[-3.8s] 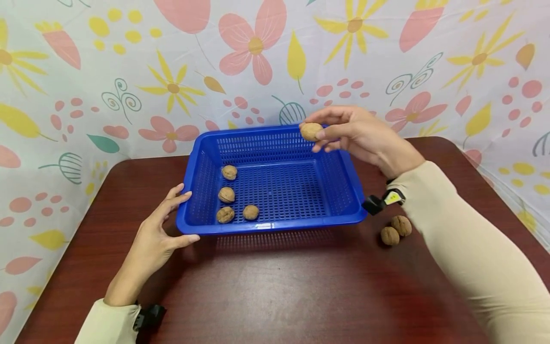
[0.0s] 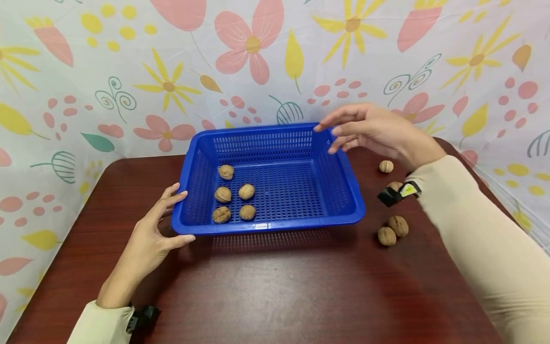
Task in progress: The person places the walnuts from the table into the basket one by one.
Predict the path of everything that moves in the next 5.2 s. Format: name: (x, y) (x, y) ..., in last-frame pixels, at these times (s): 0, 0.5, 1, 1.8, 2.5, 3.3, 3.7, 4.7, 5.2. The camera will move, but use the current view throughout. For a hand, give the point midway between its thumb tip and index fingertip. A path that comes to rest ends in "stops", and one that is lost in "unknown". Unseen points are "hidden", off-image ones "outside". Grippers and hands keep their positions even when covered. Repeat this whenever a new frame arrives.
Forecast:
brown walnut: (395, 187) (395, 187) (395, 187) (396, 193) (388, 180) (346, 146) (283, 131) (246, 157) (245, 167)
right hand: (335, 129) (396, 160) (405, 184) (406, 190) (399, 178) (353, 143) (292, 127) (253, 154) (252, 164)

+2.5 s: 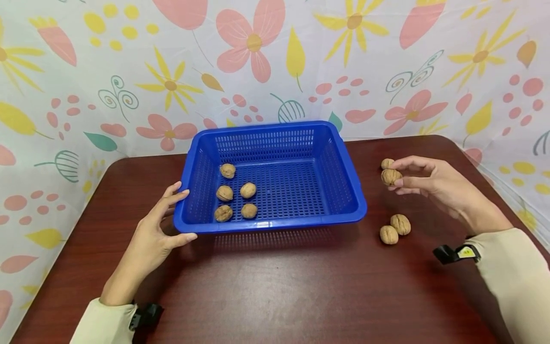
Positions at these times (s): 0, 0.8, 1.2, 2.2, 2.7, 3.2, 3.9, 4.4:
brown walnut: (391, 178) (347, 143) (284, 128) (247, 156) (247, 166) stops
right hand: (402, 176) (355, 140) (293, 125) (254, 153) (254, 163) (255, 165) (256, 159) (292, 134)

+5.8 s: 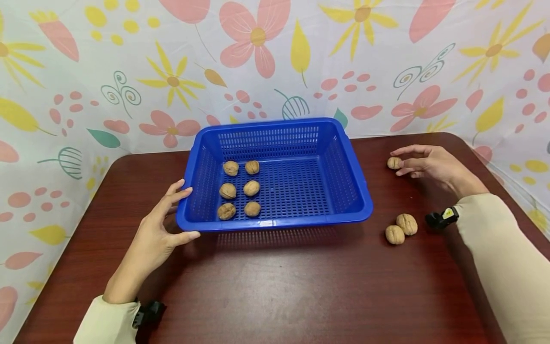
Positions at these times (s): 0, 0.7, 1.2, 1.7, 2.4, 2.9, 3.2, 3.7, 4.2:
small pale walnut: (394, 162) (395, 163) (395, 162) (389, 147) (317, 131) (265, 154) (262, 169) (268, 194) (276, 204)
right hand: (403, 158) (402, 160) (402, 159) (396, 143) (322, 129) (272, 152) (269, 167) (275, 194) (282, 203)

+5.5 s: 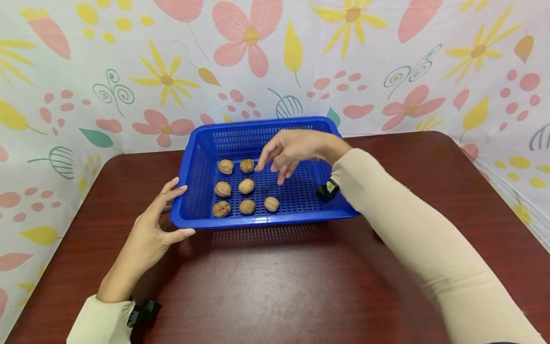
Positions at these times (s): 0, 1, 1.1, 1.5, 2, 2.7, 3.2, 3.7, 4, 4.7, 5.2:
large ridged walnut: (398, 219) (398, 219) (398, 219) (396, 218) (399, 210) (379, 164) (314, 137) (270, 140) (258, 149) (267, 178) (271, 183)
right hand: (274, 170) (407, 204) (408, 210) (403, 217) (404, 209) (384, 162) (320, 137) (275, 138) (264, 149) (272, 178) (276, 182)

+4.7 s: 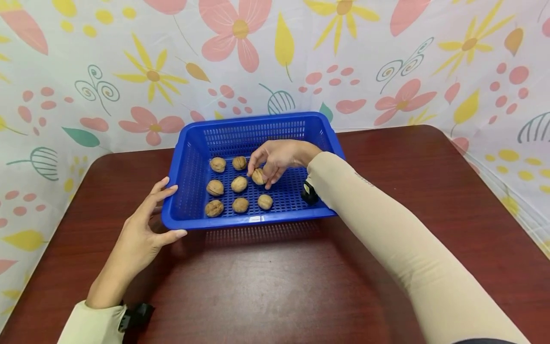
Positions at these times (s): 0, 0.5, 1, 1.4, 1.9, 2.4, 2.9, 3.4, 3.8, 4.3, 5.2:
tan walnut: (380, 225) (380, 225) (380, 225) (380, 225) (380, 225) (380, 225) (378, 224) (378, 226) (381, 205) (366, 159) (264, 128)
right hand: (265, 176) (269, 179) (268, 174) (267, 148) (345, 139) (397, 194) (388, 219) (386, 223) (387, 203) (370, 158) (270, 123)

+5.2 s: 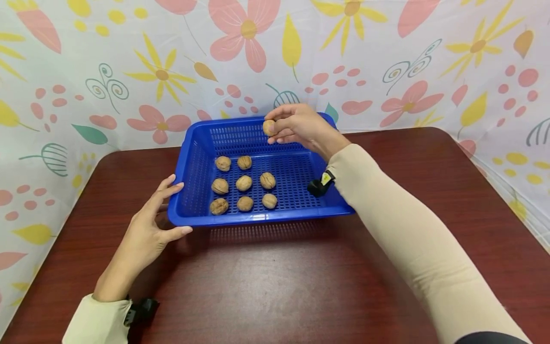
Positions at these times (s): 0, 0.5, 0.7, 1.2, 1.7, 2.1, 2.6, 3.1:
tan walnut: (270, 127) (266, 144) (266, 151) (266, 159) stops
right hand: (276, 123) (271, 140) (271, 148) (272, 157) (271, 157) (271, 155) (269, 151) (271, 132)

